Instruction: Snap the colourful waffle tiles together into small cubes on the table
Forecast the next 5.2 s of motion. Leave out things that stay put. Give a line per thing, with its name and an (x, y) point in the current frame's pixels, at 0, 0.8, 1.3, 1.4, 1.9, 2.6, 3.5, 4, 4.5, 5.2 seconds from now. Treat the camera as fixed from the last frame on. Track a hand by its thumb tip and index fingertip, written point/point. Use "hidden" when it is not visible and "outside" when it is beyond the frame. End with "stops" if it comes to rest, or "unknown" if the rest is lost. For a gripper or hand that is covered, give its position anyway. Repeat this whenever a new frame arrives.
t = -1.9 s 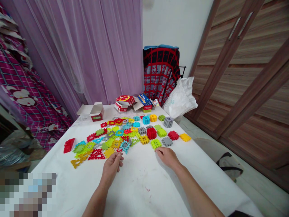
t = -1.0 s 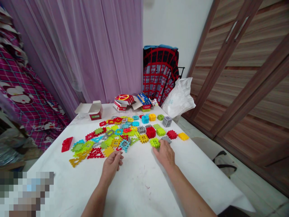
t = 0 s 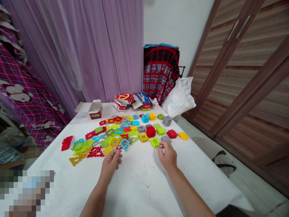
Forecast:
lime green square waffle tile: hidden hidden hidden hidden (107, 134) (123, 149) (128, 150) (130, 151) (133, 152) (155, 140)
left hand: (120, 151)/(121, 153) (118, 149)/(120, 152) (112, 137)/(114, 136) (113, 137)/(115, 136) (107, 132)/(107, 136) (121, 146)/(119, 152) (124, 152)/(125, 155) (128, 153)/(126, 157) (129, 152)/(127, 157) (126, 154)/(125, 157)
right hand: (160, 148)/(159, 145) (133, 150)/(130, 152) (133, 149)/(130, 151) (133, 149)/(130, 151) (133, 149)/(130, 150) (128, 155)/(128, 144) (133, 149)/(131, 146) (133, 154)/(135, 148) (132, 157)/(135, 150) (157, 145)/(159, 142)

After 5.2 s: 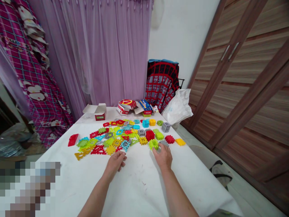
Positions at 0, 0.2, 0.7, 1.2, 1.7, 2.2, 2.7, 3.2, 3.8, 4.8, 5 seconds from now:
light blue square waffle tile: (126, 145) (126, 145) (126, 145) (126, 145) (126, 145) (126, 145) (123, 144) (119, 154) stops
left hand: (127, 153)/(125, 156) (126, 153)/(125, 156) (126, 154)/(124, 156) (126, 154)/(124, 155) (125, 154)/(124, 155) (124, 153)/(124, 154) (121, 149)/(121, 152) (121, 139)/(122, 138) (122, 138)/(122, 138) (120, 144)/(118, 144) (121, 144)/(119, 144)
right hand: (155, 148)/(158, 145) (155, 148)/(158, 145) (155, 148)/(158, 145) (155, 148)/(158, 146) (155, 148)/(158, 145) (139, 145)/(137, 142) (125, 142)/(124, 139) (127, 140)/(123, 141) (131, 138)/(128, 138) (125, 145)/(124, 147) (126, 145)/(125, 146)

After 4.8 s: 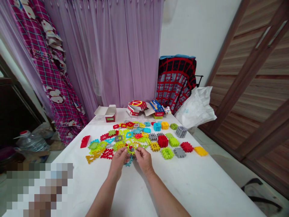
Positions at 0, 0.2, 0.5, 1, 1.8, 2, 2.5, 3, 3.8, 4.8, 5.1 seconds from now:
lime green square waffle tile: (131, 149) (131, 149) (131, 151) (133, 151) (132, 151) (133, 151) (133, 152) (154, 146) (168, 150) stops
left hand: (129, 150)/(127, 149) (131, 150)/(128, 149) (129, 150)/(128, 148) (131, 152)/(129, 149) (129, 150)/(129, 149) (130, 150)/(130, 151) (130, 149)/(131, 152) (121, 150)/(124, 150) (113, 152)/(117, 152) stops
right hand: (135, 151)/(134, 153) (136, 151)/(135, 152) (137, 155)/(137, 143) (134, 156)/(137, 153) (134, 157)/(136, 149) (135, 156)/(137, 150) (135, 157)/(137, 149) (154, 152)/(158, 147) (169, 154)/(174, 152) stops

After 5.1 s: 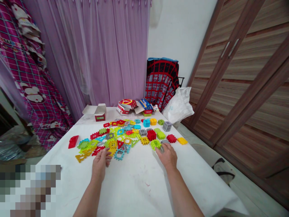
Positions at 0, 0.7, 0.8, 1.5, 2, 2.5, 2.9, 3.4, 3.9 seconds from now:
left hand: (106, 148)/(109, 149) (109, 149)/(110, 150) (110, 149)/(110, 150) (110, 149)/(110, 150) (109, 146)/(111, 148) (110, 146)/(111, 149) (112, 147)/(113, 149) (115, 161)/(115, 160) (116, 160)/(116, 161)
right hand: (157, 147)/(161, 145) (162, 152)/(157, 152) (161, 152)/(157, 152) (160, 152)/(155, 153) (146, 161)/(140, 163) (144, 160)/(139, 163) (146, 159)/(140, 159) (149, 160)/(143, 160) (148, 160)/(142, 160)

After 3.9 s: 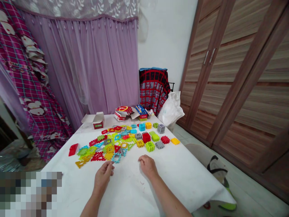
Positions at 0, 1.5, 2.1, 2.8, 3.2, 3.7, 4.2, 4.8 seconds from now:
lime green square waffle tile: hidden hidden (129, 159) (127, 163) (129, 161) (125, 166) (124, 170) (127, 161)
left hand: (113, 162)/(113, 164) (114, 162)/(115, 164) (116, 164)/(118, 164) (124, 162)/(124, 161) (126, 163)/(125, 161) (123, 160)/(123, 162) (123, 161)/(123, 164) (124, 161)/(123, 159)
right hand: (143, 162)/(138, 162) (131, 140)/(129, 142) (133, 159)/(134, 157) (131, 164)/(130, 157) (131, 164)/(131, 158) (130, 165)/(131, 169) (128, 174)/(126, 164) (129, 169)/(132, 162)

